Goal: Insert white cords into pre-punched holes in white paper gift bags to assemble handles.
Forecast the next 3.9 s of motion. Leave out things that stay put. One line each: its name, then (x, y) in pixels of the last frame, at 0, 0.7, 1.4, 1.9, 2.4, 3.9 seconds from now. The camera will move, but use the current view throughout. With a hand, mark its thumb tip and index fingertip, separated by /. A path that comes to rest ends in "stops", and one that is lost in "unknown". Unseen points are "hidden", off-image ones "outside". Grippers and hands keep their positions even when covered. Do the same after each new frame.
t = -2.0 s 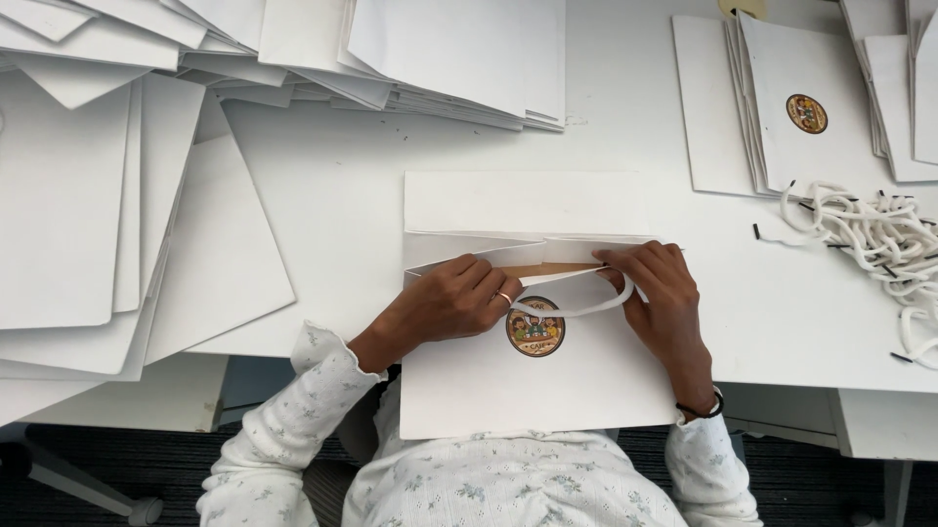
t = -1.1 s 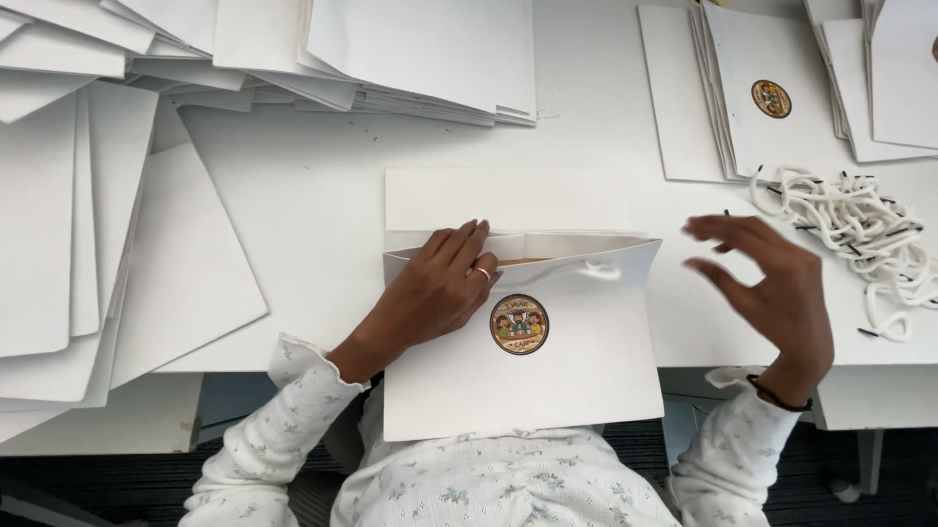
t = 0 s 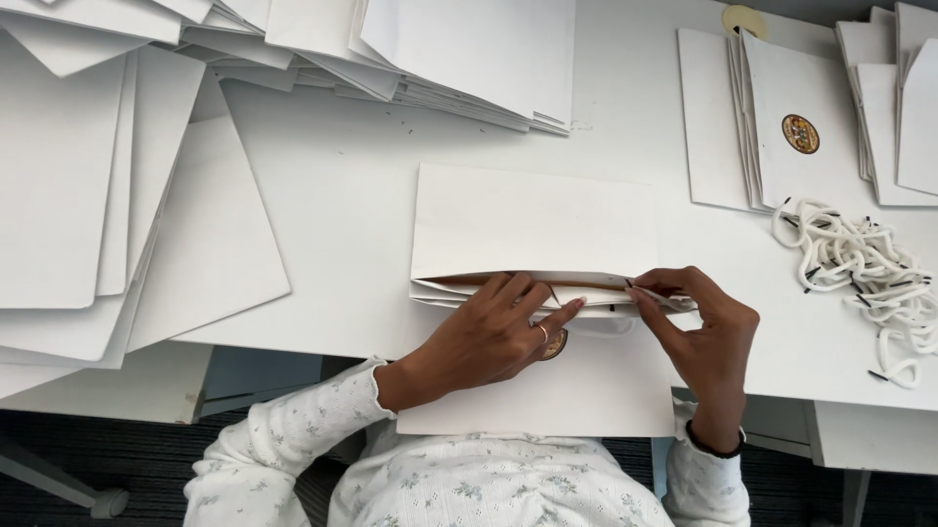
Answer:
white cord with black tips: (667, 302) (723, 352) (724, 342) (731, 278) (769, 312) (539, 277)
left hand: (551, 332)/(578, 295) (558, 337)/(573, 308) (556, 340)/(576, 307) (553, 339)/(574, 309) (553, 338)/(575, 311) (545, 331)/(558, 309)
right hand: (635, 291)/(641, 277) (617, 289)/(628, 284) (609, 282)/(611, 267) (893, 272)/(912, 274) (902, 288)/(918, 287) (516, 282)/(510, 261)

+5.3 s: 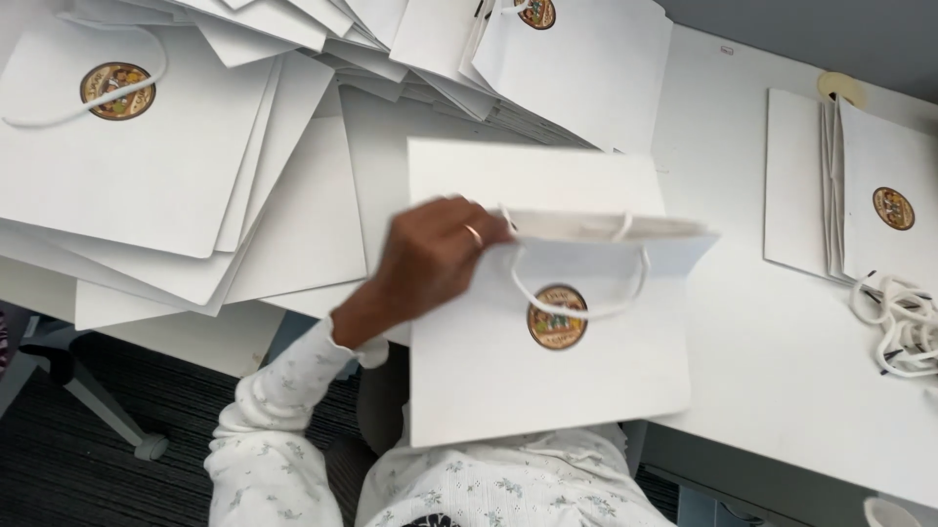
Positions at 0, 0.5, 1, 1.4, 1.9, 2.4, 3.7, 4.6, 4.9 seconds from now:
white paper gift bag with round logo: (550, 300) (499, 151) outside outside outside hidden hidden hidden hidden
white paper gift bag with round logo: (865, 193) (865, 193) (865, 193) (894, 217) (824, 233) (781, 273) (617, 304) (621, 317) (613, 313)
white cord with black tips: hidden hidden hidden hidden hidden (745, 440) (724, 328) (645, 357) (638, 377)

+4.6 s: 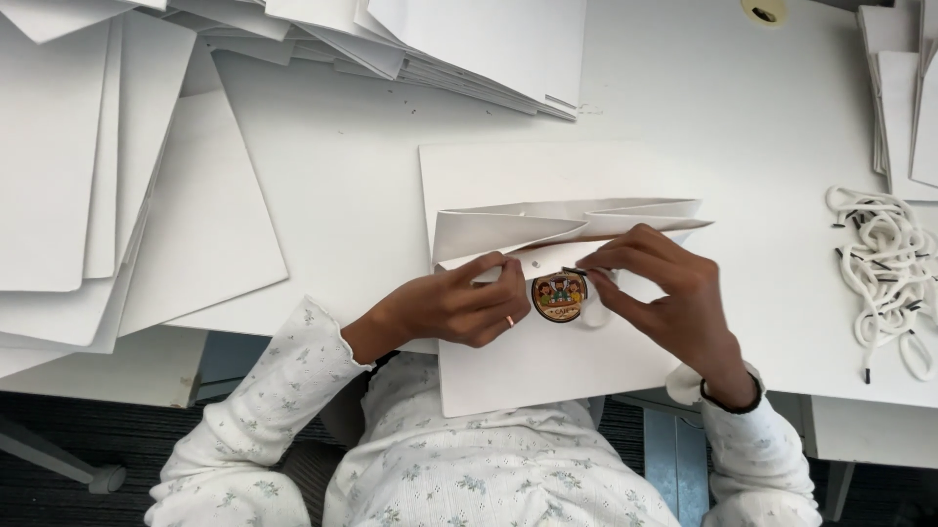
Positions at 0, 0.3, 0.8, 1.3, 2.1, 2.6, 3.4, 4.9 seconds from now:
white paper gift bag with round logo: (560, 278) (554, 276) (553, 276) (554, 282) (563, 292) (565, 295) (562, 296) (573, 303)
white cord with black tips: (595, 312) (570, 331) (569, 330) (574, 327) (602, 279) (707, 349) (597, 343) (636, 335)
left hand: (514, 286)/(504, 289) (513, 295)/(507, 296) (514, 292)/(508, 296) (507, 265)/(518, 245) (495, 261)/(519, 238) (497, 260)/(517, 241) (507, 268)/(516, 255) (517, 270)/(514, 245)
right hand: (596, 278)/(592, 260) (564, 281)/(562, 266) (561, 291)/(549, 265) (551, 273)/(538, 247) (703, 334)/(708, 330) (834, 356)/(847, 352) (639, 262)/(652, 256) (866, 299)/(889, 287)

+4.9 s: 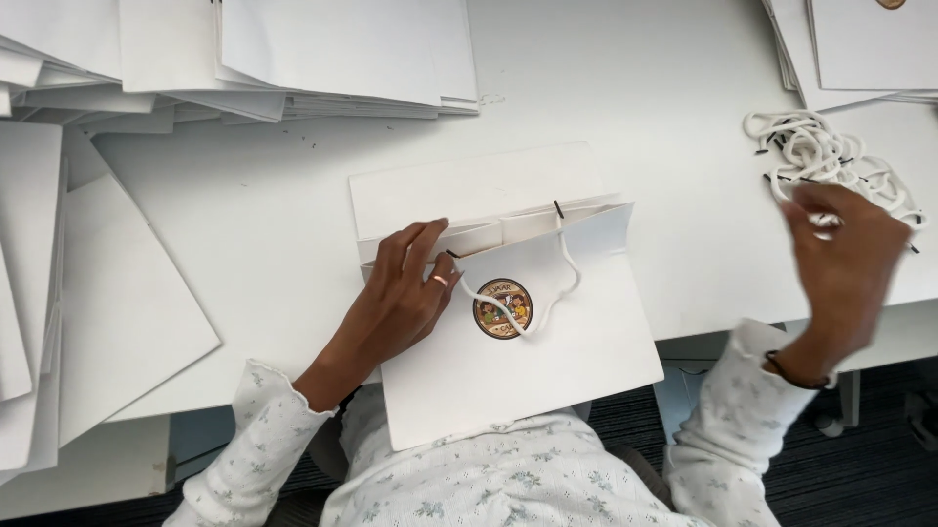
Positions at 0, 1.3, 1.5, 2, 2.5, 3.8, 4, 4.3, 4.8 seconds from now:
white paper gift bag with round logo: (506, 296) (495, 290) (495, 290) (494, 286) (491, 290) (481, 289) (480, 287) (478, 289) (487, 286)
white cord with black tips: (824, 220) (573, 225) (568, 228) (566, 228) (577, 232) (510, 263) (510, 261) (500, 235) hidden
left hand: (450, 277)/(440, 255) (513, 298)/(540, 254) (527, 309)/(544, 277) (539, 321)/(543, 290) (536, 322)/(539, 292) (515, 314)/(498, 325) stops
right hand: (784, 216)/(800, 199) (608, 247)/(613, 235) (584, 256)/(590, 242) (571, 247)/(583, 228) (624, 208)/(626, 196) (479, 275)/(463, 276) (479, 276)/(463, 275) (489, 295)/(466, 287) (481, 284)/(476, 275)

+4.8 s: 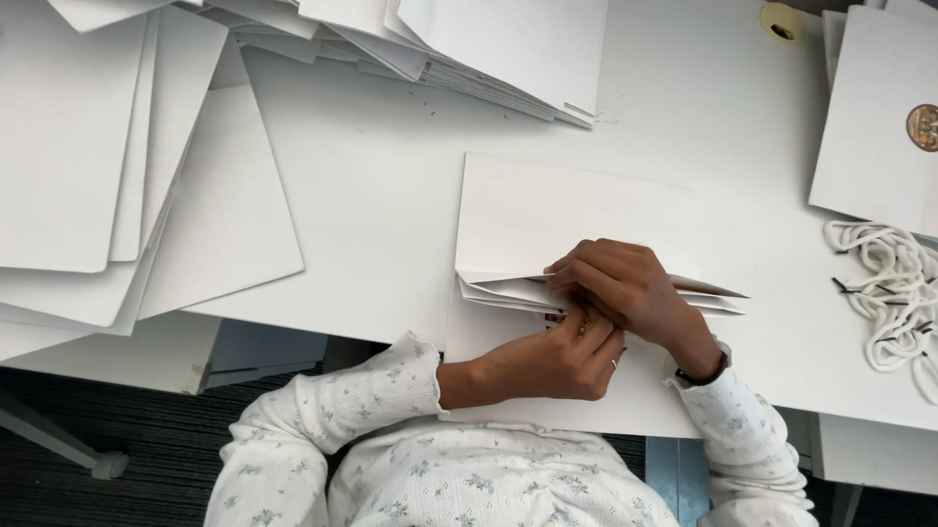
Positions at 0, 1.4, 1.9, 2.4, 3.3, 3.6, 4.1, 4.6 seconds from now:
white paper gift bag with round logo: (577, 296) (410, 62) outside outside outside outside hidden hidden
white paper gift bag with round logo: (891, 124) (891, 124) (827, 129) (766, 134) (541, 306) stops
white cord with black tips: hidden hidden hidden hidden (861, 245) (826, 247) (582, 277) (588, 298)
left hand: (594, 328)/(569, 329) (199, 47)/(151, 22) outside outside (491, 238)/(488, 202) (495, 242)/(493, 211) (515, 266)/(532, 219) (525, 318)/(550, 289)
right hand: (563, 291)/(563, 281) (885, 160)/(890, 171) unknown

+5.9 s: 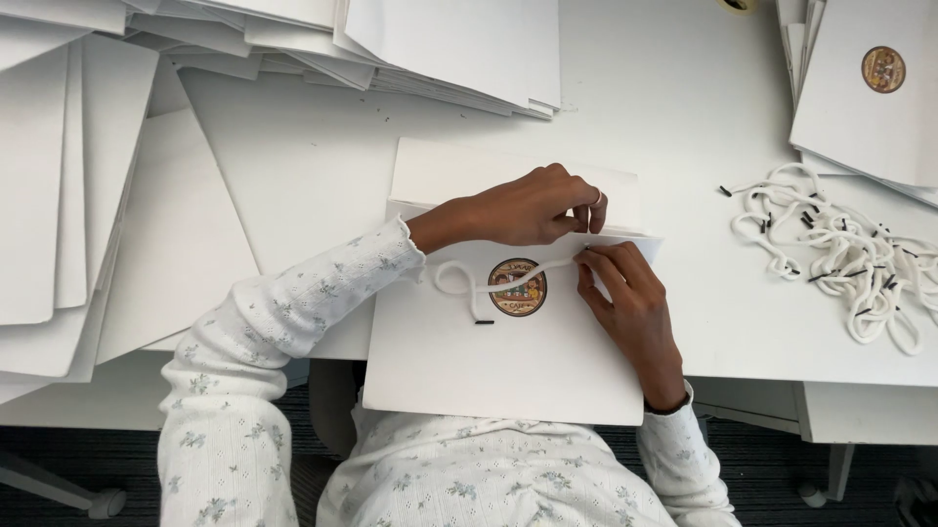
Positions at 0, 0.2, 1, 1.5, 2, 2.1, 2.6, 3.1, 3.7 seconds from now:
white cord with black tips: (476, 284) (474, 286) (492, 282) (496, 289) (494, 299) (488, 303) (491, 310) (462, 311) (465, 303)
left hand: (575, 222)/(586, 232) (567, 239)/(589, 239) (579, 248)/(599, 248) (585, 234)/(579, 240) (455, 236)/(458, 224) (446, 234)/(447, 226) (463, 236)/(459, 235) (468, 240)/(465, 241) (467, 228)/(480, 229)
right hand: (581, 273)/(583, 257) (576, 276)/(580, 261) (591, 261)/(602, 256) (523, 339)/(510, 313) (534, 348)/(511, 313) (539, 337)/(527, 309) (534, 313)/(530, 286) (504, 301)/(466, 281) (493, 283)/(480, 274)

